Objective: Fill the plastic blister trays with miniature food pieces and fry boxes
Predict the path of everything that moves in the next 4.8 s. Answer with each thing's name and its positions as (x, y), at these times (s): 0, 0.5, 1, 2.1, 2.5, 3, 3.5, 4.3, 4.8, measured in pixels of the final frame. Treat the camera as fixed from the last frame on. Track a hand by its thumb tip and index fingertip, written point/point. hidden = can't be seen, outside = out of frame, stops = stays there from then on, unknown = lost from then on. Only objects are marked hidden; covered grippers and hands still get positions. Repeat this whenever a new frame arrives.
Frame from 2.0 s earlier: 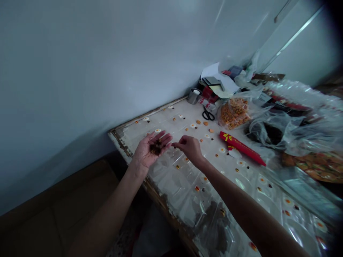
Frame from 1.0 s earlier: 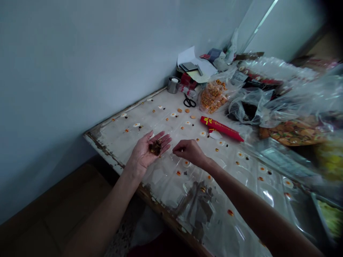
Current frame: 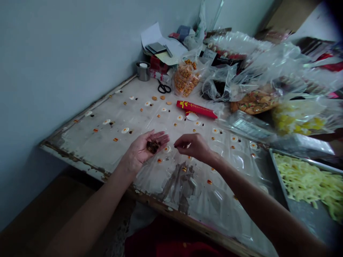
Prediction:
handful of small brown cola-bottle candies: (153, 146) (164, 146) (164, 144) (175, 141) (186, 138) (196, 148) (203, 153) (226, 160) (233, 164)
left hand: (156, 131)/(165, 131) (162, 128)/(175, 131) (164, 128)/(172, 128) (178, 126)/(185, 125) (183, 121)/(193, 122) (196, 133)/(204, 135) (207, 142)/(211, 141) (234, 156)/(241, 153) (240, 157)/(246, 157)
right hand: (178, 148)/(173, 146) (178, 146)/(171, 142) (199, 154)/(197, 154) (201, 159)/(196, 158) (197, 160)/(196, 160) (209, 154)/(206, 154) (227, 172)/(227, 174) (237, 171)/(233, 171) (256, 183)/(250, 183)

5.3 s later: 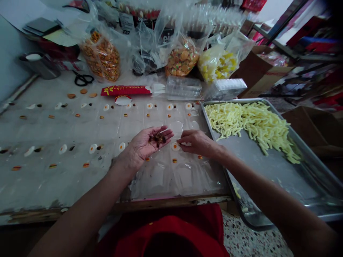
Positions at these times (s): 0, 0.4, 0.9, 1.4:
handful of small brown cola-bottle candies: (158, 138) (163, 139) (172, 139) (178, 133)
left hand: (161, 131)/(167, 127) (166, 131)/(172, 127) (173, 124)/(183, 127) (182, 122)/(190, 123)
right hand: (183, 146)/(178, 147) (185, 145)/(184, 147) (180, 136)/(175, 136) (210, 141)/(207, 141)

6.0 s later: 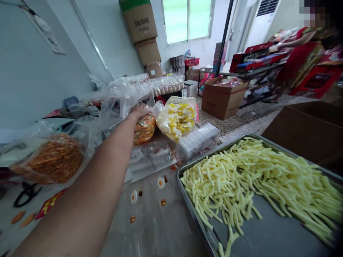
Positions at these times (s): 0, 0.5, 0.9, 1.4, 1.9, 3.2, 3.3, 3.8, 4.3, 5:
handful of colorful miniature pizza candies: hidden hidden (113, 136) outside outside outside outside outside outside outside

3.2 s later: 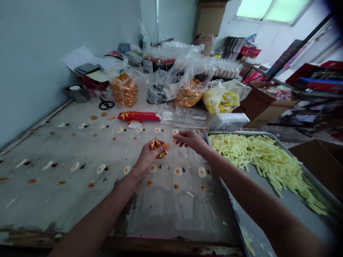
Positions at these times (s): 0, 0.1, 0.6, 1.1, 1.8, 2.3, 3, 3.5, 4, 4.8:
handful of colorful miniature pizza candies: (160, 148) (160, 149) (142, 151) (138, 155) (111, 145) (95, 150) (85, 152) (68, 153) (51, 159) (27, 155)
left hand: (169, 145)/(165, 144) (168, 145)/(165, 145) (152, 148)/(151, 147) (146, 150)/(148, 150) (118, 142)/(118, 138) (104, 144)/(104, 140) (95, 142)/(93, 140) (77, 147)/(82, 141) (62, 146)/(69, 142) (33, 143)/(36, 143)
right hand: (173, 138)/(174, 141) (169, 144)/(170, 145) (163, 139)/(158, 141) (148, 149)/(151, 149) (144, 137)/(139, 139) (122, 135)/(123, 136) (94, 141)/(99, 141) (96, 136)/(93, 137) (74, 132)/(76, 133) (81, 133)/(83, 132)

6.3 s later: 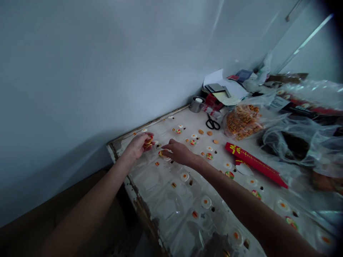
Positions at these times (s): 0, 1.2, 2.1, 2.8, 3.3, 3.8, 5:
handful of colorful miniature pizza candies: (148, 143) (142, 138) (125, 153) (132, 152) (143, 153) (145, 163) (186, 195)
left hand: (152, 139)/(154, 135) (148, 135)/(146, 133) (127, 152)/(128, 147) (135, 152)/(134, 142) (148, 150)/(144, 145) (150, 164)/(149, 151) (197, 181)/(199, 172)
right hand: (164, 153)/(163, 150) (169, 120)/(169, 119) (142, 138)/(138, 141) (151, 148)/(151, 147) (147, 149)/(151, 151) (169, 172)/(163, 173) (200, 193)/(193, 189)

